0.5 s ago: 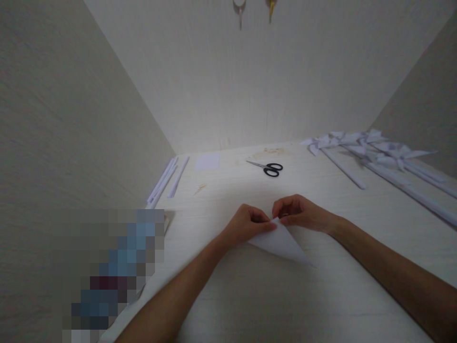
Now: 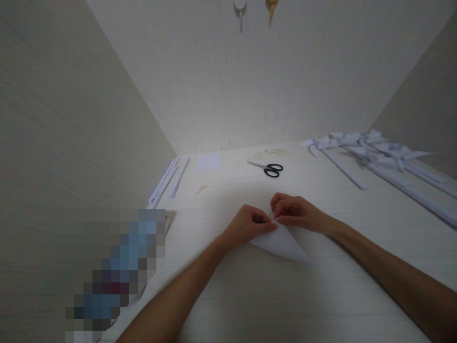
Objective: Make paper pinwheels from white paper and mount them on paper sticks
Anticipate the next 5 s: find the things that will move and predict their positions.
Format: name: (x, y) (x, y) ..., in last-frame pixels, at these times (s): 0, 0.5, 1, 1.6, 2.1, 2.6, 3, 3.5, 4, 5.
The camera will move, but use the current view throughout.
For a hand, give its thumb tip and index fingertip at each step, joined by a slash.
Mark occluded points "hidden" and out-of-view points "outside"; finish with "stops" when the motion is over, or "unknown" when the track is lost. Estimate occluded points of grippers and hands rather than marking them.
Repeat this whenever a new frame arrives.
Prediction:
white paper folded into a triangle: (281, 242) (279, 240) (284, 233) (287, 232) (291, 222) (288, 223) (277, 192) (279, 190) (264, 194) (278, 189)
left hand: (278, 227)/(272, 232) (276, 223)/(271, 231) (274, 223)/(280, 222) (272, 231)/(284, 223) (290, 252)/(285, 220) (305, 279)/(303, 232) (296, 221)/(284, 193) (286, 215)/(275, 188) (269, 225)/(255, 198) (287, 215)/(279, 195)
right hand: (278, 222)/(281, 223) (274, 217)/(282, 223) (278, 211)/(276, 219) (276, 211)/(275, 201) (278, 202)/(279, 191) (279, 201)/(279, 192) (296, 186)/(287, 181) (272, 203)/(268, 186) (271, 211)/(268, 194) (283, 206)/(285, 191)

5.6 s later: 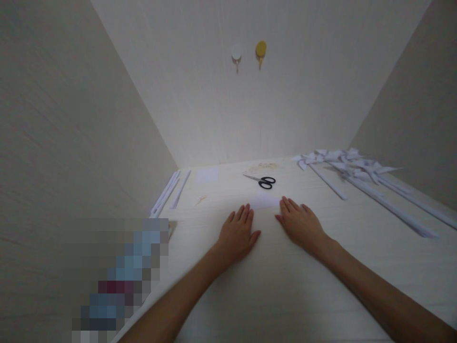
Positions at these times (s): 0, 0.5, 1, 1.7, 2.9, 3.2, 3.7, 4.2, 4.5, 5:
white paper folded into a triangle: (264, 202) (261, 202) (258, 202) (263, 204) (250, 200) (241, 192) (243, 188) (243, 187) (246, 190) (255, 193)
black-handled scissors: (262, 181) (262, 181) (262, 181) (262, 181) (262, 181) (262, 182) (263, 185) (270, 180) (279, 194) (286, 192)
left hand: (260, 231)/(254, 211) (256, 233)/(246, 208) (260, 236)/(254, 213) (258, 237)/(254, 212) (250, 195)/(248, 199) (242, 192)/(244, 189) (248, 195)/(246, 197) (247, 195)/(247, 194) (249, 197)/(249, 196) (260, 202)/(259, 204)
right hand: (279, 215)/(280, 201) (279, 216)/(280, 202) (263, 225)/(260, 209) (279, 211)/(275, 199) (261, 188)/(251, 183) (263, 181)/(263, 179) (267, 185)/(268, 186) (267, 189)/(268, 189) (261, 200)/(268, 190) (265, 198)/(275, 189)

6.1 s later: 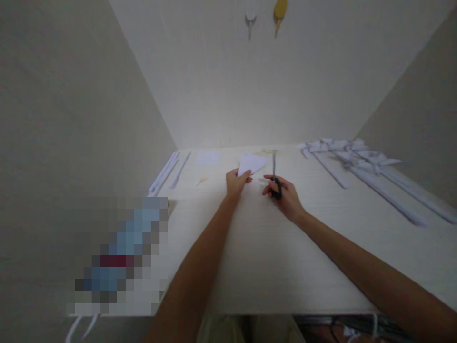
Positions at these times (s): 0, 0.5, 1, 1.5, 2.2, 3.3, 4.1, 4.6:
white paper folded into a triangle: (250, 164) (247, 158) (246, 158) (247, 159) (247, 159) (248, 160) (247, 160) (240, 156)
black-handled scissors: (275, 179) (270, 184) stops
left hand: (251, 171)/(250, 174) (247, 167)/(247, 168) (247, 165)/(247, 164) (247, 166)/(247, 165) (247, 166)/(247, 165) (247, 166)/(247, 165) (247, 166)/(247, 165) (242, 163)/(242, 163)
right hand: (269, 182)/(266, 178) (268, 190)/(265, 187) stops

